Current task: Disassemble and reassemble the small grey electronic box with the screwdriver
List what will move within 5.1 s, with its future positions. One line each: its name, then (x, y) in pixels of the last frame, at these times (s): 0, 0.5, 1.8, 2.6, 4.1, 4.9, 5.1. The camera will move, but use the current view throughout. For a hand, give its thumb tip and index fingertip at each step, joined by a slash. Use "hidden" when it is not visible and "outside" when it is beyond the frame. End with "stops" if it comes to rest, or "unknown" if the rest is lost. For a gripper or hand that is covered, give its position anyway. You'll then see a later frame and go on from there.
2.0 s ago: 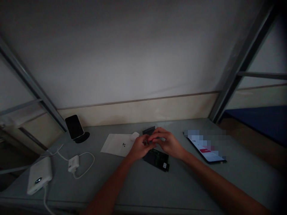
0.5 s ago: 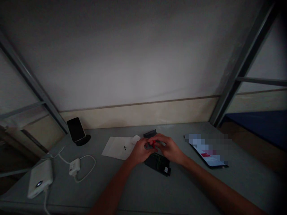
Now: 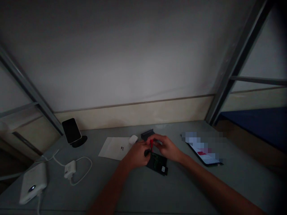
small red screwdriver: (151, 144) (152, 143) (155, 136) (155, 136) hidden (165, 143) (166, 142)
green circuit board: (158, 162) (158, 163) (158, 162) (157, 163) (156, 157) (161, 160) (161, 160)
left hand: (149, 155)/(153, 155) (149, 154)/(153, 154) (149, 152)/(149, 156) (147, 153)/(149, 155) (145, 158)/(146, 156) (155, 159)/(164, 150) (153, 158)/(162, 149)
right hand: (152, 144)/(148, 145) (153, 141)/(147, 141) (159, 135)/(153, 136) (159, 136)/(153, 137) (161, 168)/(152, 154) (164, 141)/(165, 140) (165, 141)/(166, 140)

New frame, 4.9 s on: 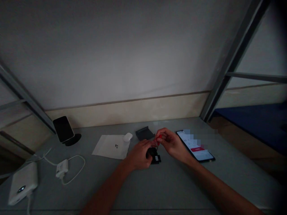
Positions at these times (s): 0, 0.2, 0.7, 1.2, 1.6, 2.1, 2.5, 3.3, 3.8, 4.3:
small red screwdriver: (158, 140) (160, 139) (156, 141) (153, 142) (153, 146) (154, 145) (154, 145) (154, 144) (153, 144) (152, 146)
left hand: (149, 156)/(158, 147) (147, 154)/(156, 146) (147, 153)/(154, 149) (149, 150)/(153, 147) (156, 148)/(156, 144) stops
right hand: (157, 138)/(159, 138) (158, 139)/(160, 138) (154, 143)/(155, 141) (152, 146)/(151, 146) (154, 145)/(148, 146) (153, 145)/(150, 145) (153, 145)/(150, 144) (153, 144)/(148, 145) (154, 144)/(150, 147) (152, 147)/(148, 147)

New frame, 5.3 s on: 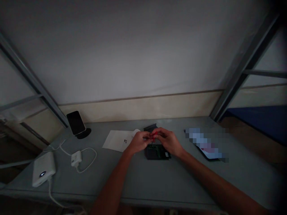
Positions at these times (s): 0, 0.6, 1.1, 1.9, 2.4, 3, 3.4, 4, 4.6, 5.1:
green circuit board: (161, 152) (159, 153) (161, 152) (162, 149) (162, 139) (148, 133) (148, 137) (155, 128) (160, 125) (160, 126)
left hand: (153, 141)/(155, 140) (156, 144)/(154, 141) (155, 162)/(158, 140) (156, 162)/(156, 145) (152, 132)/(155, 133) (150, 134)/(150, 137) (150, 134)/(151, 137) (144, 132)/(146, 134) (141, 135)/(144, 136) (131, 148)/(134, 148)
right hand: (154, 136)/(153, 136) (152, 137)/(148, 136) (164, 147)/(159, 137) (169, 157)/(160, 144) (167, 146)/(163, 130) (144, 129)/(145, 125) (145, 129)/(145, 129) (155, 120)/(155, 126) (161, 118)/(160, 123) (160, 118)/(159, 123)

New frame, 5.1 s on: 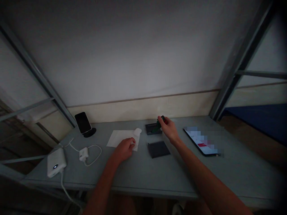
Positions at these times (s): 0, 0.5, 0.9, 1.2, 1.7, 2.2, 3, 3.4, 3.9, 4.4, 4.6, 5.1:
green circuit board: (159, 124) (161, 123) (164, 126) (173, 131) (169, 139) (170, 142) stops
left hand: (133, 145)/(136, 145) (133, 146)/(140, 145) (139, 145)/(143, 143) (155, 159)/(158, 149) (150, 162)/(156, 149) (151, 162)/(151, 145) stops
right hand: (159, 117)/(159, 122) (161, 116)/(161, 122) (163, 117)/(166, 123) (172, 128)/(172, 127) (174, 146)/(170, 141) (174, 149)/(171, 143) (173, 151)/(169, 138) stops

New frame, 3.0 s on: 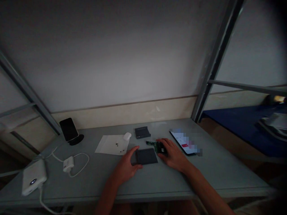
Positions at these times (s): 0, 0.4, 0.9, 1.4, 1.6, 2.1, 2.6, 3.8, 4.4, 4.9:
green circuit board: (158, 147) (158, 147) (157, 147) (157, 146) (157, 147) (157, 147) (153, 151) (150, 155) stops
left hand: (141, 167)/(138, 147) (141, 167)/(138, 147) (140, 167)/(138, 147) (139, 165)/(138, 147) (139, 165)/(138, 147) (140, 167)/(138, 148) (141, 168)/(137, 146) (126, 152)/(127, 147) (118, 152)/(122, 152) (119, 152)/(121, 153)
right hand: (160, 154)/(157, 141) (160, 153)/(157, 142) (160, 153)/(157, 142) (160, 153)/(157, 142) (160, 153)/(157, 142) (159, 155)/(157, 142) (157, 157)/(154, 146) (156, 159)/(151, 147) (160, 147)/(155, 143) (161, 147)/(155, 144)

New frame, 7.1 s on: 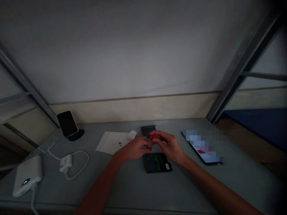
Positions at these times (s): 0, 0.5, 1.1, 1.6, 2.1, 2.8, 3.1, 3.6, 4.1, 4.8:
small red screwdriver: (153, 138) (152, 142) (151, 145) (150, 147) (150, 148) (149, 145) stops
left hand: (153, 151)/(152, 153) (150, 153)/(150, 157) (149, 153)/(149, 159) (149, 153)/(152, 156) (150, 153)/(152, 156) (155, 153)/(153, 152) stops
right hand: (154, 138)/(151, 135) (151, 143)/(148, 140) (151, 145)/(147, 147) (151, 147)/(145, 147) (151, 148)/(142, 146) (152, 146)/(143, 142) (150, 148)/(144, 143) (150, 146)/(146, 146) (149, 147)/(148, 146) (149, 146)/(146, 147)

